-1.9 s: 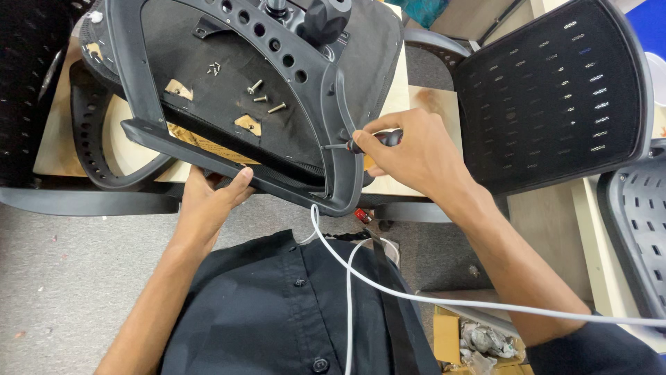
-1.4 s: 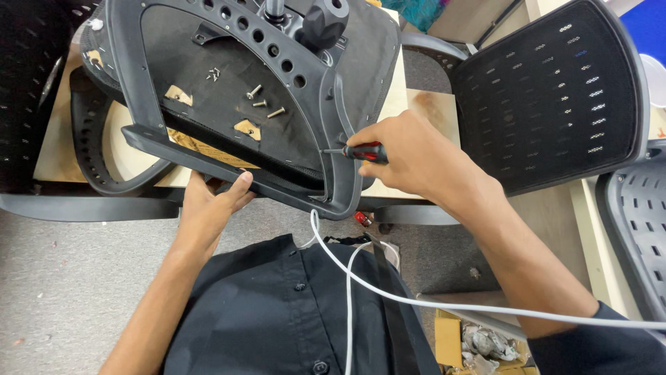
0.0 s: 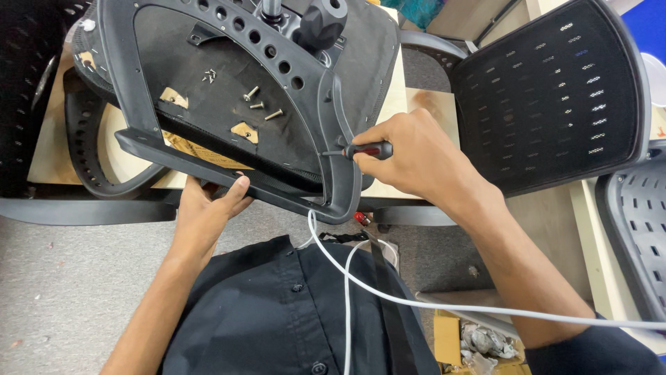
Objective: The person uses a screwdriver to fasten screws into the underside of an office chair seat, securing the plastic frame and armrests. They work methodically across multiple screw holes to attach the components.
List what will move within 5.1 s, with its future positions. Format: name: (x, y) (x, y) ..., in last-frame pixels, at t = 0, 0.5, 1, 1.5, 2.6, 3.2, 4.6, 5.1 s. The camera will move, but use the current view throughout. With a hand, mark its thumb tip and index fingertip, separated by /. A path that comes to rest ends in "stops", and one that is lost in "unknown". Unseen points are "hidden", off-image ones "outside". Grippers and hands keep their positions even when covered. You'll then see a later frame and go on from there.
left hand: (242, 180)/(228, 164) (243, 180)/(229, 165) (242, 179)/(228, 163) (243, 179)/(229, 164) (244, 180)/(229, 165) (243, 180)/(229, 163) (242, 179)/(227, 163) (241, 180)/(228, 179)
right hand: (364, 157)/(358, 144) (352, 169)/(354, 145) (364, 167)/(355, 144) (360, 140)/(369, 148) (364, 138)/(363, 142) (356, 160)/(349, 143) (338, 162)/(341, 125) (361, 156)/(358, 141)

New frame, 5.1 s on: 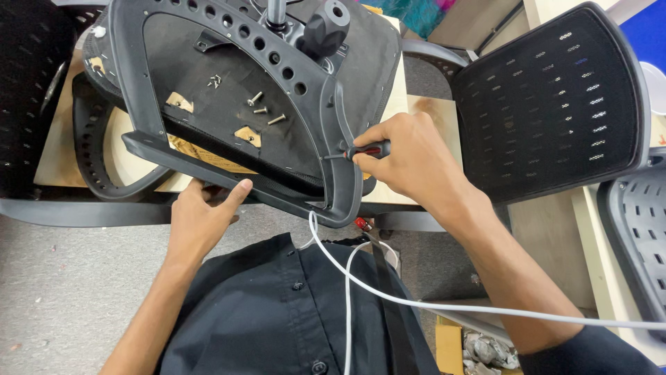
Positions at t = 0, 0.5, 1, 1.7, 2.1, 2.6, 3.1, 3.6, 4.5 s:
black perforated plastic armrest frame: (271, 68) (268, 68) (267, 70) (261, 79) stops
left hand: (243, 182)/(229, 181) (271, 162)/(268, 168) (314, 143)/(315, 147) stops
right hand: (361, 159)/(359, 144) (361, 159)/(358, 143) (359, 166)/(352, 149) (362, 134)/(365, 144) (354, 157)/(360, 115) (343, 144)/(360, 130) (354, 152)/(358, 123) (326, 154)/(353, 129) (338, 156)/(357, 127)

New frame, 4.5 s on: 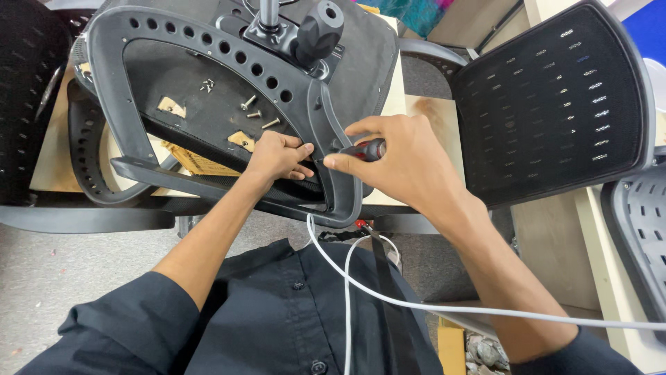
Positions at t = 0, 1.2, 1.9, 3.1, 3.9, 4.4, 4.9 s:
black and red screwdriver: (359, 152) (352, 159) (366, 151) (368, 141) (366, 145) (367, 149) (362, 151)
right hand: (330, 161)/(350, 131) (360, 147)/(360, 141) (343, 152)/(362, 122) (354, 143)/(366, 144) (357, 149)/(367, 143) (350, 163)/(366, 143) (361, 163)/(356, 144)

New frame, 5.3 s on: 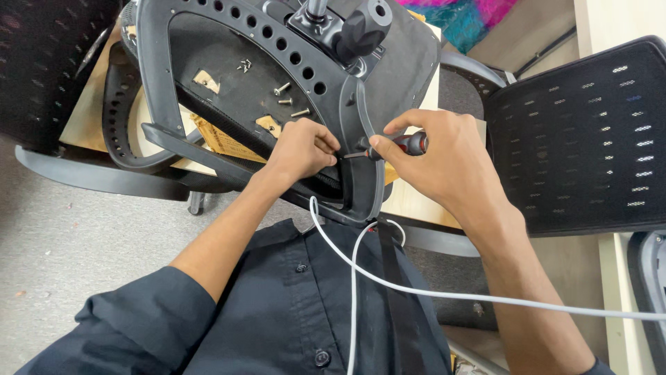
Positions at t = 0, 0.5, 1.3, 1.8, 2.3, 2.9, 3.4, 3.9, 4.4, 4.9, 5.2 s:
black and red screwdriver: (391, 147) (389, 151) (371, 129) (361, 133) (360, 134) (367, 139) (360, 127) (360, 120) (352, 118) (375, 106) (360, 113)
black perforated plastic armrest frame: (290, 67) (290, 67) (290, 67) (290, 67) (290, 67) (289, 65) (290, 67) (290, 66) (290, 69) (313, 34) (309, 9)
long silver bolt: (301, 112) (301, 112) (301, 112) (301, 112) (301, 112) (298, 118) (294, 111) (288, 102) (282, 94) stops
small metal screw: (341, 157) (342, 155) (279, 100) (243, 68) hidden hidden hidden hidden hidden hidden hidden
left hand: (334, 161)/(334, 146) (339, 158)/(343, 147) (316, 133)/(316, 130) (239, 71)/(235, 69) (232, 77)/(230, 64) (155, 115)/(182, 127) (164, 122)/(184, 129) (166, 126)/(191, 130) (169, 133)/(193, 130) (210, 153)/(227, 142) (237, 153)/(254, 151)
right hand: (377, 145)/(393, 134) (388, 167)/(386, 133) (369, 138)/(377, 118) (360, 144)/(368, 124) (360, 142)/(371, 122) (371, 143)/(384, 127) (363, 131)/(374, 120) (367, 125)/(376, 113) (361, 124)/(369, 110) (386, 117)/(404, 93) (369, 125)/(386, 100)

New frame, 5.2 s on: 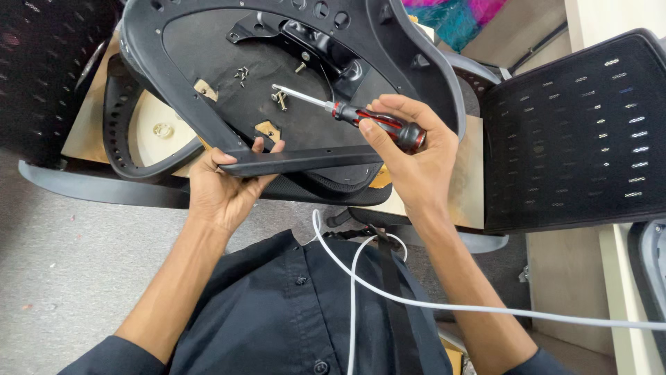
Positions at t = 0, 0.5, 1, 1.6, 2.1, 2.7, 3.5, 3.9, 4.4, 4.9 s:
black and red screwdriver: (356, 116) (357, 140) (324, 202) (331, 193) (374, 177) (391, 165) (413, 172) (416, 170) (410, 166) (417, 146)
black perforated plastic armrest frame: (302, 14) (209, 8) (162, 26) (171, 49) (220, 66) (240, 86) (260, 89) (264, 86) (260, 85) (256, 83)
left hand: (235, 160)/(252, 156) (236, 165)/(239, 145) (253, 164)/(266, 148) (283, 160)/(308, 165) (201, 145)/(214, 148) (256, 203)/(250, 185) (270, 203)/(274, 196) (273, 202)/(273, 194) (268, 189)/(259, 174) (265, 179)/(207, 135)
right hand: (365, 127)/(382, 101) (413, 122)/(398, 122) (344, 139)/(351, 138) (335, 121)/(329, 121) (366, 115)/(352, 110) (379, 104)/(378, 100) (392, 126)/(388, 124) (395, 120)/(401, 105) (442, 87)/(439, 94) (454, 122)/(485, 93)

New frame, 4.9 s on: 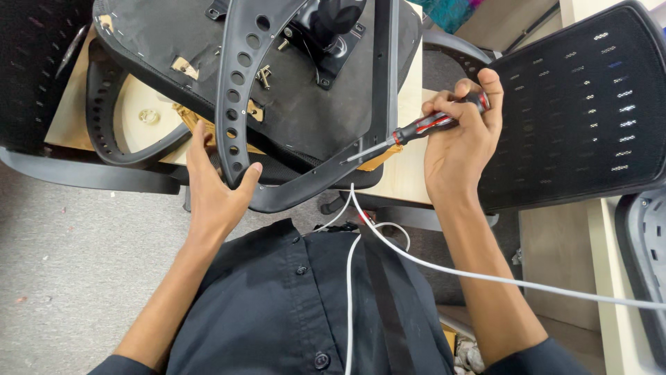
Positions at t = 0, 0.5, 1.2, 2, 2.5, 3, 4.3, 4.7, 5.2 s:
black and red screwdriver: (411, 131) (401, 126) (399, 128) (391, 138) (394, 138) (399, 127) (396, 135) (397, 135) (397, 124)
left hand: (258, 168)/(196, 123) (319, 175)/(316, 146) (354, 192)/(350, 145) (346, 190)/(345, 152) stops
right hand: (449, 106)/(480, 74) (414, 104)/(439, 91) (406, 115)/(431, 91) (431, 100)/(428, 131) (449, 98)/(429, 126) (442, 83)/(423, 99) (451, 97)/(429, 121) (459, 98)/(427, 117) (440, 89)/(421, 103)

